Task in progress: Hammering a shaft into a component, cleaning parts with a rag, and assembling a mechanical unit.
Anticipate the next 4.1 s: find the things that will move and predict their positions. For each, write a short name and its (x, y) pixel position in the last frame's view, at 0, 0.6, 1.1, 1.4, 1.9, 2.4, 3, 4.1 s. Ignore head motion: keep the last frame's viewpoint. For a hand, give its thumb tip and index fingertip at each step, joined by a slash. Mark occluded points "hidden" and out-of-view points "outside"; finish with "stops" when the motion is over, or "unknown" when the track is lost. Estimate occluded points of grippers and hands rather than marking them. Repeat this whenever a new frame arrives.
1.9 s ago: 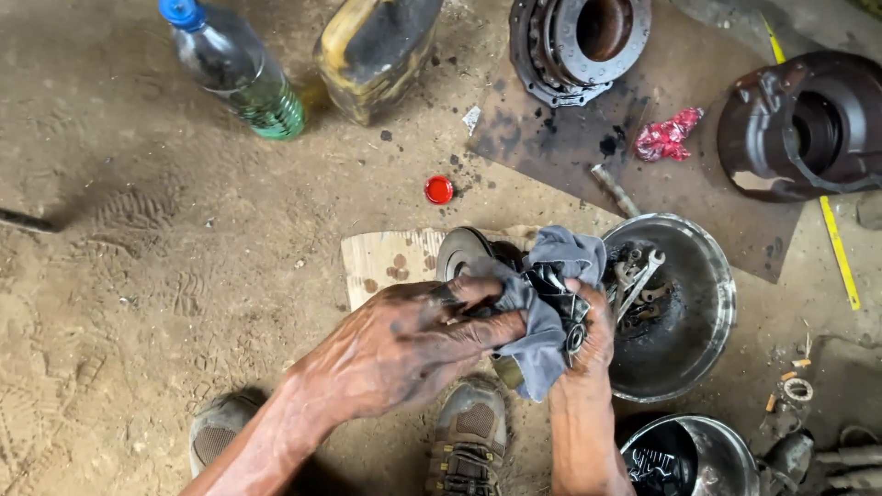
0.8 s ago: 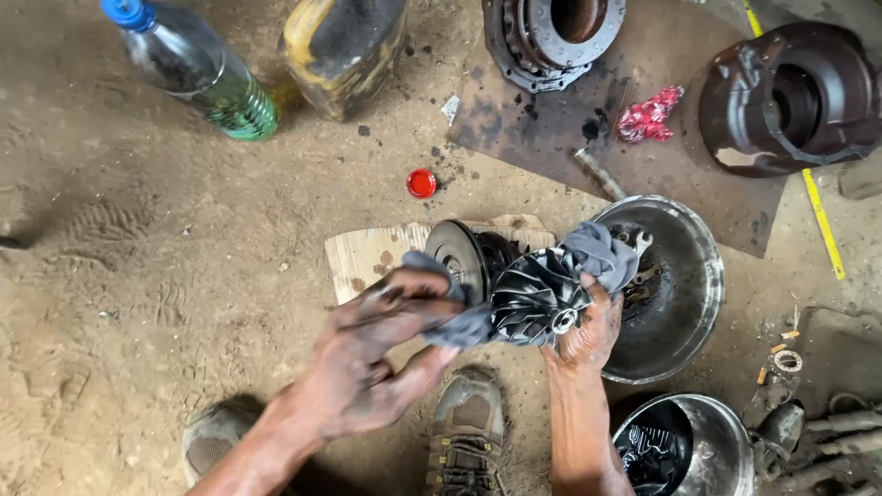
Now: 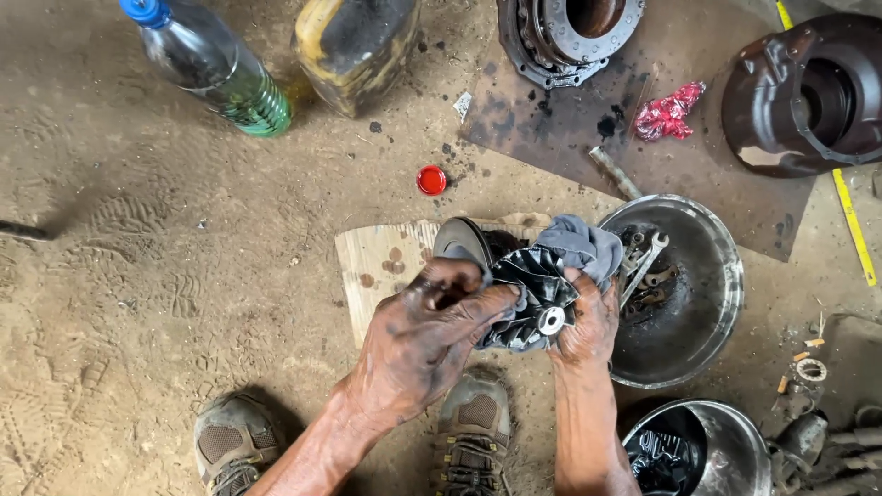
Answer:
grey cloth rag: (576, 251) (570, 247) (564, 248) (562, 246) (542, 289) (563, 251) (558, 265) (536, 323)
bladed metal compressor wheel: (532, 299) (536, 301) (533, 302) (531, 299) (558, 281) (526, 278) (520, 260) (530, 265)
left hand: (486, 310)/(506, 297) (500, 316)/(505, 305) (495, 314)/(504, 302) (471, 311)/(509, 296) (472, 362)/(468, 321) (474, 325)/(477, 296) (480, 311)/(504, 275) (487, 281)/(501, 264)
right hand: (570, 273)/(591, 232) (568, 268)/(586, 225) (564, 265)/(592, 228) (558, 268)/(574, 235) (551, 263)/(541, 229) (566, 259)/(572, 239) (559, 263)/(550, 261) (560, 265)/(549, 234)

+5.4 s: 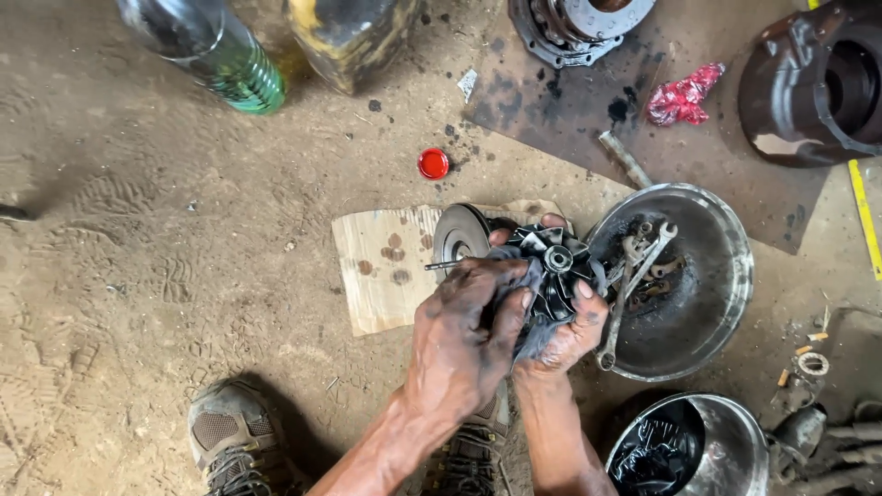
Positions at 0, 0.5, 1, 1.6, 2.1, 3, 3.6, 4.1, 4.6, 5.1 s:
grey cloth rag: (535, 314) (520, 323) (527, 317) (528, 313) (529, 324) (520, 327) (516, 342) (514, 338) (512, 335) (519, 301)
bladed metal compressor wheel: (551, 269) (532, 268) (536, 265) (550, 278) (549, 274) (547, 277) (536, 287) (528, 291) (532, 282) (548, 277)
left hand: (518, 297)/(521, 265) (479, 246)/(482, 246) (493, 299)/(509, 274) (510, 307)/(522, 293) (508, 304)/(520, 264) (509, 283)/(506, 268) (500, 306)/(487, 308) (486, 295)/(477, 307) (494, 313)/(487, 319) (509, 305)/(504, 308)
right hand: (579, 284)/(547, 225) (547, 271)/(536, 263) (562, 279)/(533, 233) (573, 303)/(554, 234) (570, 294)/(547, 232) (569, 302)/(542, 234) (560, 310)/(534, 249) (547, 313)/(527, 241) (563, 309)/(537, 243) (557, 302)/(562, 240)

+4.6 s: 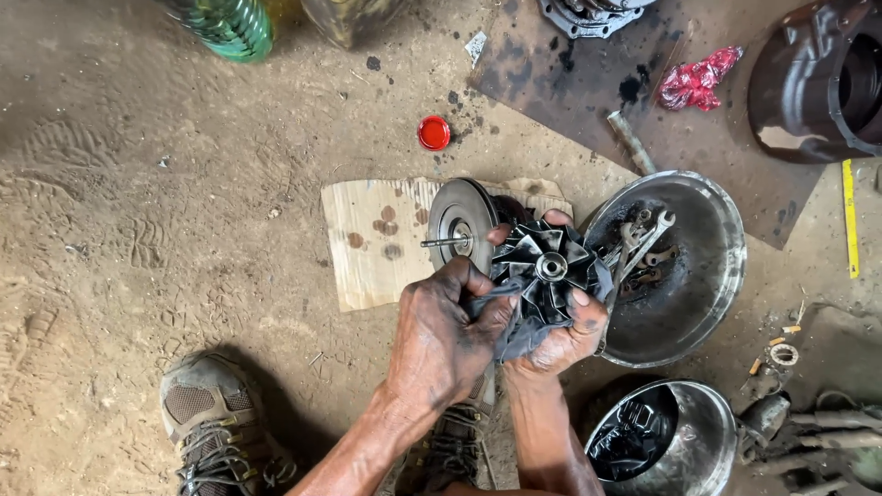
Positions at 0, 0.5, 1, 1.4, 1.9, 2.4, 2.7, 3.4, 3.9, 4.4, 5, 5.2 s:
grey cloth rag: (518, 324) (527, 289) (517, 297) (466, 297) (523, 307) (513, 323) (520, 272) (489, 259) hidden hidden hidden hidden
bladed metal compressor wheel: (547, 270) (562, 266) (550, 259) (556, 268) (558, 260) (537, 263) (537, 225) (468, 226) (298, 137) (285, 172) (384, 229) (398, 238)
turbocharger core with disc and shaft: (473, 225) (473, 225) (473, 225) (473, 225) (473, 225) (473, 225) (473, 225) (473, 225) (473, 225) (473, 225) (487, 235) (492, 239)
left hand: (499, 299)/(492, 306) (517, 292)/(512, 295) (521, 293)/(490, 305) (455, 263)/(430, 263) (510, 296)/(503, 292) (523, 322)/(512, 303) (505, 258)/(499, 255) (486, 262)/(486, 177) (227, 93)/(304, 101) (220, 136)/(306, 159) (375, 190)/(389, 213) (393, 204)/(402, 224)
right hand: (580, 300)/(554, 229) (572, 293)/(580, 227) (569, 303)/(579, 231) (589, 301)/(592, 234) (606, 298)/(592, 221) (588, 288)/(575, 244) (580, 239)/(541, 178) (433, 178)/(450, 103) unknown

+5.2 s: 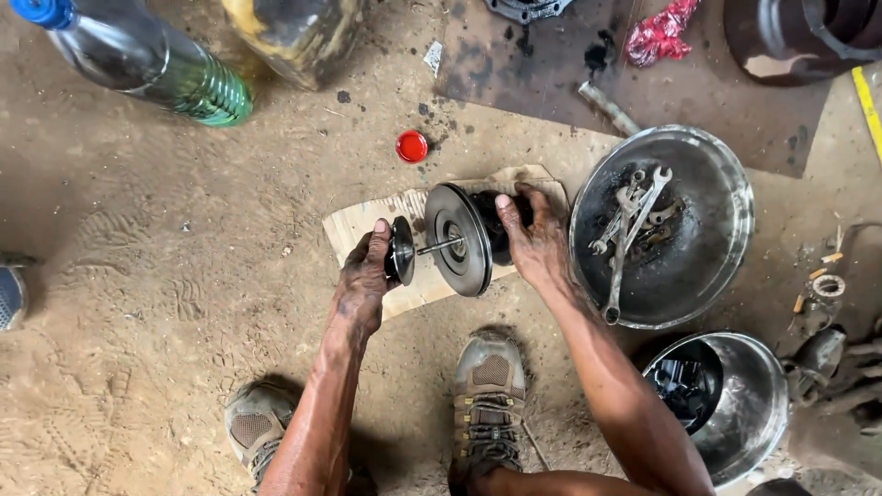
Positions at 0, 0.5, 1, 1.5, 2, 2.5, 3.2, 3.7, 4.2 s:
bladed metal compressor wheel: (400, 251) (405, 250) (417, 254) (418, 251) (434, 246) (454, 240) (460, 238) (468, 244) (468, 244)
turbocharger core with disc and shaft: (478, 236) (482, 235) (481, 233) (481, 232) (479, 233) (477, 233) (492, 225) (499, 231) (499, 231)
left hand: (387, 222)/(402, 237) (427, 277)/(398, 224) (411, 287)/(429, 255) (397, 278)/(416, 247) (422, 277)/(425, 223) (447, 270)/(431, 226) (447, 270)/(429, 213) (438, 282)/(419, 216) outside
right hand: (503, 197)/(516, 185) (509, 191)/(528, 182) (511, 190)/(520, 187) (512, 195)/(528, 193) (512, 195)/(526, 198) (508, 196)/(521, 200) (520, 200)/(526, 196) (584, 334)/(606, 303) (652, 415)/(676, 383)

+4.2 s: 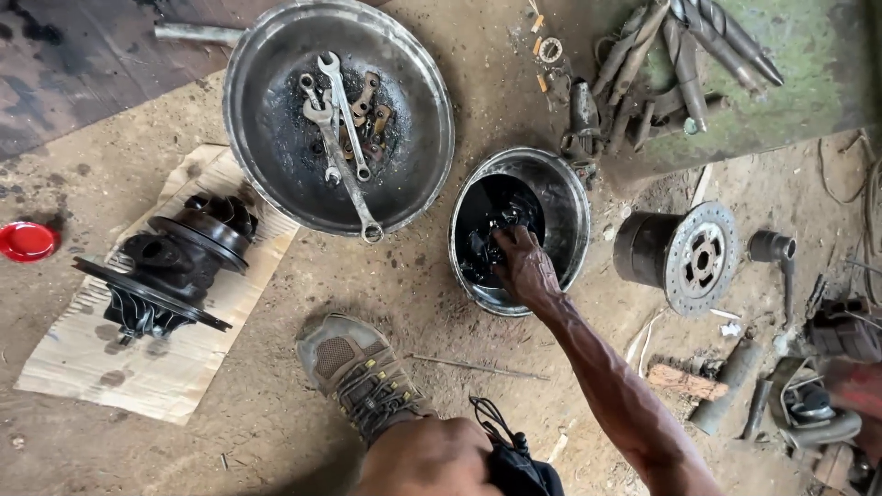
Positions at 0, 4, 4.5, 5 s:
left hand: (506, 494)/(487, 450) (469, 354)/(427, 289) outside (226, 426)/(212, 420)
right hand: (496, 269)/(495, 230) (488, 158)/(484, 144) (507, 231)/(511, 218) (235, 387)/(209, 362)

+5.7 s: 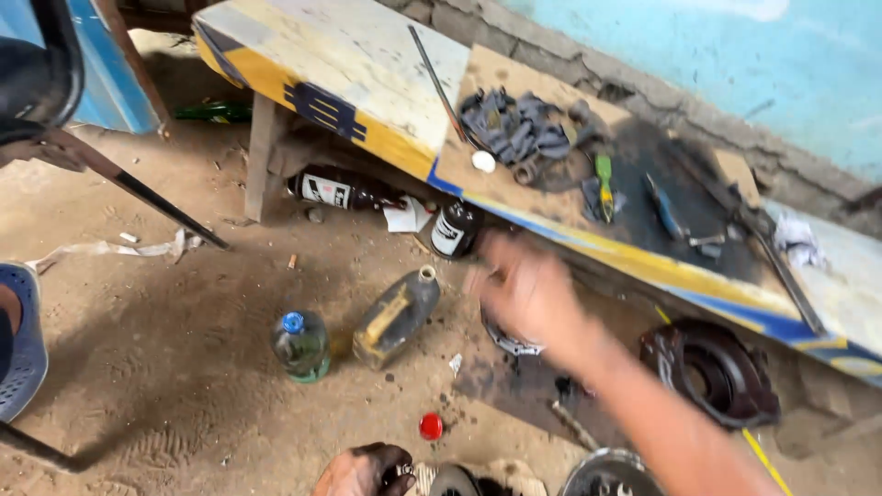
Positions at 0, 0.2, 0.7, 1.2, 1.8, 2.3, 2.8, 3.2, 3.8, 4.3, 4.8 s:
grey cloth rag: (517, 127) (498, 117) (645, 32) (510, 381) (458, 470) (458, 475) (456, 468) (479, 479) (476, 485) (459, 489) (448, 495)
small metal nut: outside (396, 489) (361, 416) hidden hidden (409, 439) (430, 422) (436, 441) hidden hidden (424, 454)
left hand: (413, 478)/(408, 466) (394, 439)/(394, 428) (369, 426)/(365, 411) (494, 398)/(503, 370) (462, 473)/(471, 455) (419, 435)/(398, 437) (438, 426)/(425, 423) (448, 450)/(439, 448) (461, 474)/(457, 463) (454, 478)/(454, 466) (426, 466)/(424, 444)
right hand: (467, 272)/(476, 248) (489, 121)/(526, 96) (695, 24)/(680, 40) (539, 337)/(522, 329) (469, 449)/(477, 413) (439, 456)/(423, 456) (459, 428)/(448, 427) (446, 450)/(438, 451) (463, 448)/(464, 448) (445, 459)/(444, 469) (466, 434)/(465, 461)

